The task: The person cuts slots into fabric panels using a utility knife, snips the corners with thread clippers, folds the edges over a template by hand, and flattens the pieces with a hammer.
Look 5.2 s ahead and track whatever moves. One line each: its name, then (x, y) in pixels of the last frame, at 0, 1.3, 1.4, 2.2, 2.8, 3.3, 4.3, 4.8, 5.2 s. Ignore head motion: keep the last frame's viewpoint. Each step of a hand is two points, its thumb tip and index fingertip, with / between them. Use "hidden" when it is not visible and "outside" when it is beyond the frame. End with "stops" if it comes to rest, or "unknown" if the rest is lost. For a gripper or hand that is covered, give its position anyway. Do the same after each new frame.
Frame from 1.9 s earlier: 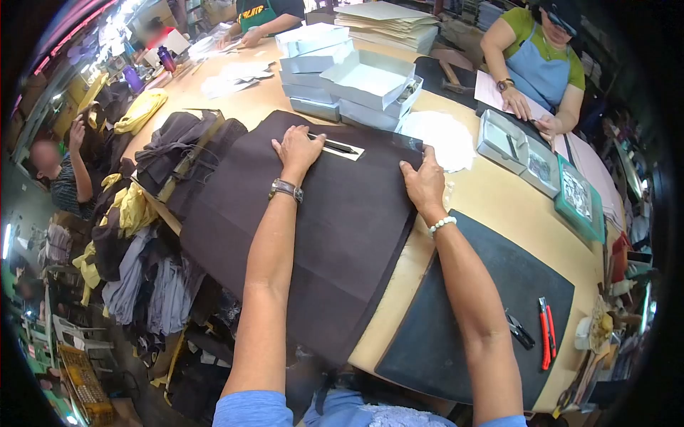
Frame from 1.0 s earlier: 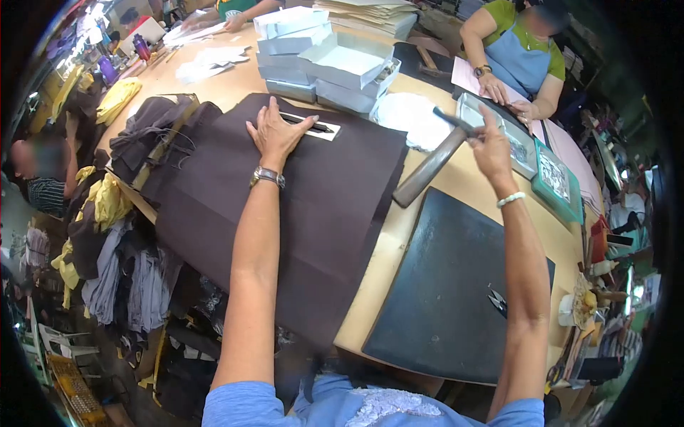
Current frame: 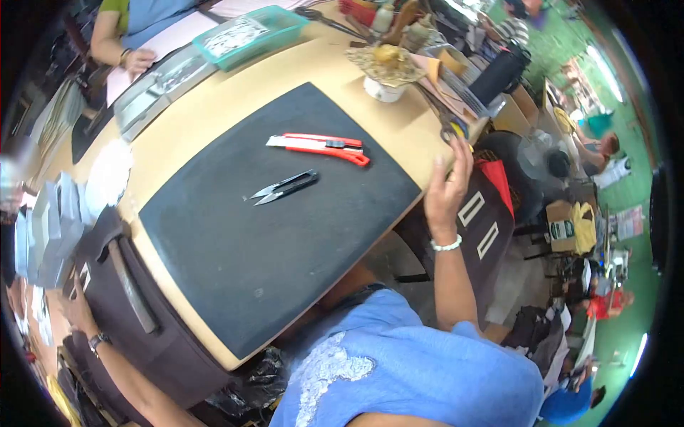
dark brown fabric panel with slot template: (470, 251) (326, 181) (290, 231) outside outside (229, 277) (211, 288) stops
black thread clippers: (285, 187) (285, 187) (285, 187) (285, 187) (285, 187) (285, 187) (324, 169) (372, 194) (301, 261)
left hand: (73, 279)/(56, 289) (310, 308)/(260, 274) (246, 322)/(227, 302) unknown
right hand: (437, 158)/(454, 139) (406, 240)/(289, 200) (339, 358)/(287, 186) outside outside (331, 212)/(338, 207) (334, 178)/(327, 163) (383, 199)/(377, 186) (310, 261)/(300, 249)

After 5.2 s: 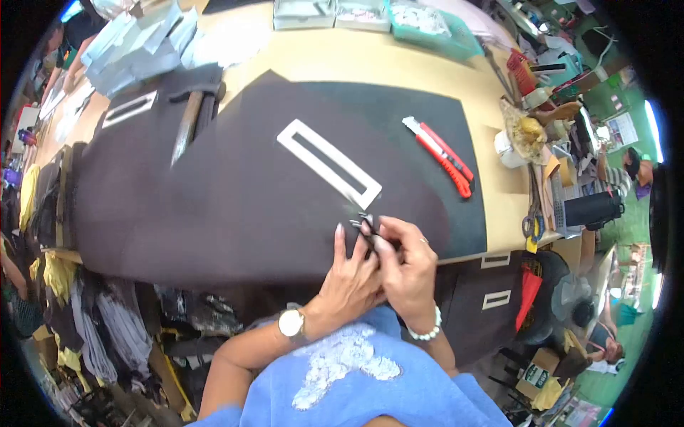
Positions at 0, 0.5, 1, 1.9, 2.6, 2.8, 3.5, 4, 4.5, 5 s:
dark brown fabric panel with slot template: (262, 197) (262, 197) (262, 197) (262, 197) (262, 197) (262, 197) (262, 197) (266, 197) (292, 205) (302, 227)
red utility knife: (440, 155) (436, 148) (335, 160) (331, 153) (321, 145) (318, 139) (376, 192) (431, 143) (435, 139) (435, 139)
black thread clippers: (371, 235) (426, 222) (426, 222) (426, 222) (426, 222) (426, 222) (426, 222) (426, 222) (424, 212) (363, 175)
left hand: (386, 287)/(398, 249) (342, 200)/(318, 141) (309, 172)/(272, 117) (307, 171)/(271, 117) (306, 173)/(270, 119) (308, 171)/(269, 122) (308, 170)/(269, 121) (221, 162)/(187, 139) (220, 129)/(226, 148) (249, 148)/(263, 158)
right hand: (383, 240)/(384, 224) (447, 165)/(457, 154) (350, 182)/(331, 138) (347, 175)/(323, 135) (344, 160)/(314, 132) (337, 144)/(308, 128) (414, 211)/(366, 173) (434, 171)/(437, 152) (431, 225)/(443, 192) (365, 170)/(354, 147)

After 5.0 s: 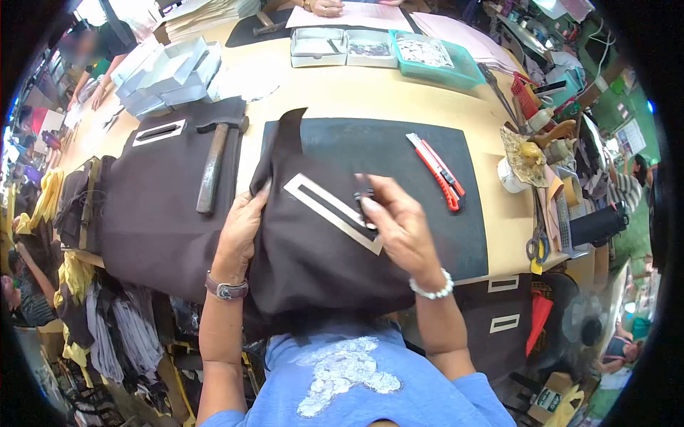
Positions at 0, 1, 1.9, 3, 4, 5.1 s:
dark brown fabric panel with slot template: (315, 251) (310, 236) (317, 242) (318, 229) (318, 242) (230, 255)
black thread clippers: (367, 205) (354, 240) (350, 247) (360, 244) (350, 263) (388, 259)
left hand: (269, 179)/(282, 188) (316, 207)/(320, 200) (321, 218)/(323, 215) (327, 227)/(333, 226) (329, 241)/(336, 231) (187, 216)/(191, 201)
right hand: (368, 200)/(359, 181) (357, 233)/(361, 224) (358, 254)/(359, 245) (364, 246)/(373, 238) (352, 248)/(346, 234) (351, 264)/(369, 223)

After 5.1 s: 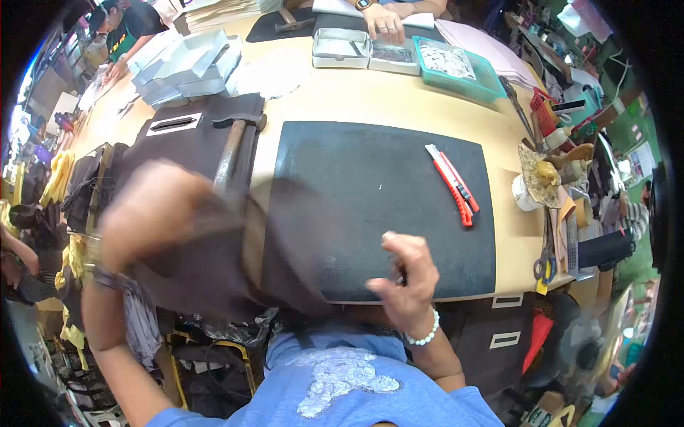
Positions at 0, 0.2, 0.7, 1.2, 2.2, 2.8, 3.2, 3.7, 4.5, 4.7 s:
dark brown fabric panel with slot template: (240, 256) (126, 225) (289, 215) (291, 218) (295, 223) (291, 231) (295, 229) (299, 228) (288, 226) (282, 228)
black thread clippers: (401, 273) (413, 242) (404, 276) (384, 265) (390, 260) (387, 276) (390, 267) (438, 230) (444, 243) (444, 243)
left hand: (200, 215)/(205, 199) (38, 180)/(37, 173) (352, 224)/(357, 220) (350, 218)/(357, 213) (357, 240)/(362, 232) (358, 248)/(359, 237) (361, 246)/(364, 239) (357, 238)/(357, 222) (349, 240)/(354, 227) (344, 238)/(347, 223)
right hand: (363, 276)/(385, 237) (417, 240)/(412, 220) (408, 266)/(396, 238) (390, 255)/(386, 246) (391, 257)/(397, 248) (391, 266)/(393, 257) (390, 265)/(397, 257) (434, 237)/(444, 223) (356, 225)/(363, 220) (363, 222)/(369, 205)

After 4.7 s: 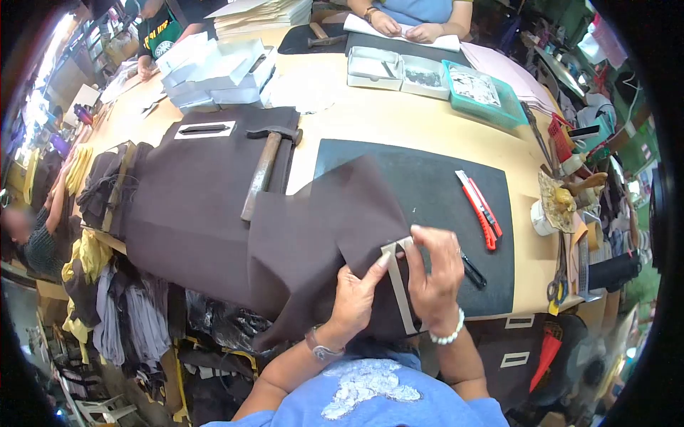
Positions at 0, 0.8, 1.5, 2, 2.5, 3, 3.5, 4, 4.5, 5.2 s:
dark brown fabric panel with slot template: (326, 246) (311, 254) (323, 273) (314, 271) (311, 269) (309, 263) (295, 250) (227, 154) (372, 186) (382, 206)
left hand: (384, 258)/(387, 244) (380, 284)/(398, 266) (367, 266)/(368, 261) (367, 266)/(368, 261) (347, 251)/(345, 229) (345, 250)/(345, 224) (396, 309)/(391, 273) (232, 190)/(229, 139) (309, 269)/(324, 236) (371, 255)/(366, 254)
right hand: (406, 244)/(413, 228) (405, 292)/(413, 271) (404, 310)/(404, 295) (374, 317)/(390, 272) (364, 322)/(380, 259) (368, 322)/(373, 263) (285, 188)/(287, 159) (416, 50)/(420, 28) (487, 244)/(507, 218) (399, 263)/(401, 245)

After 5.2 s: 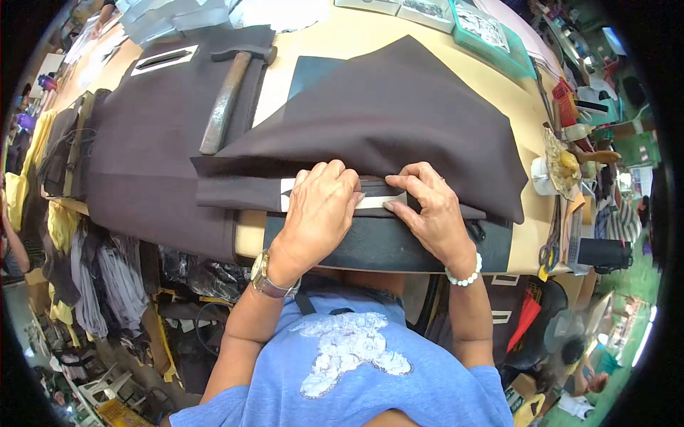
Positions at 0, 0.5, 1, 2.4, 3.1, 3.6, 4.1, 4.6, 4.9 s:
dark brown fabric panel with slot template: (374, 133) (379, 133) (375, 131) (351, 140) (341, 142) (358, 137) (138, 272) (90, 237) (166, 171)
left hand: (358, 194)/(351, 192) (355, 202)/(356, 191) (343, 210)/(354, 199) (289, 220)/(279, 190) (283, 220)/(271, 174) (224, 186)/(221, 176) (74, 378)/(69, 374) unknown
right hand: (392, 205)/(395, 182) (391, 208)/(390, 182) (398, 205)/(384, 181) (336, 260)/(298, 198) (321, 233)/(297, 179) (319, 178)/(320, 132) (206, 416)/(193, 399) (94, 157)/(104, 127) (216, 61)/(224, 38)

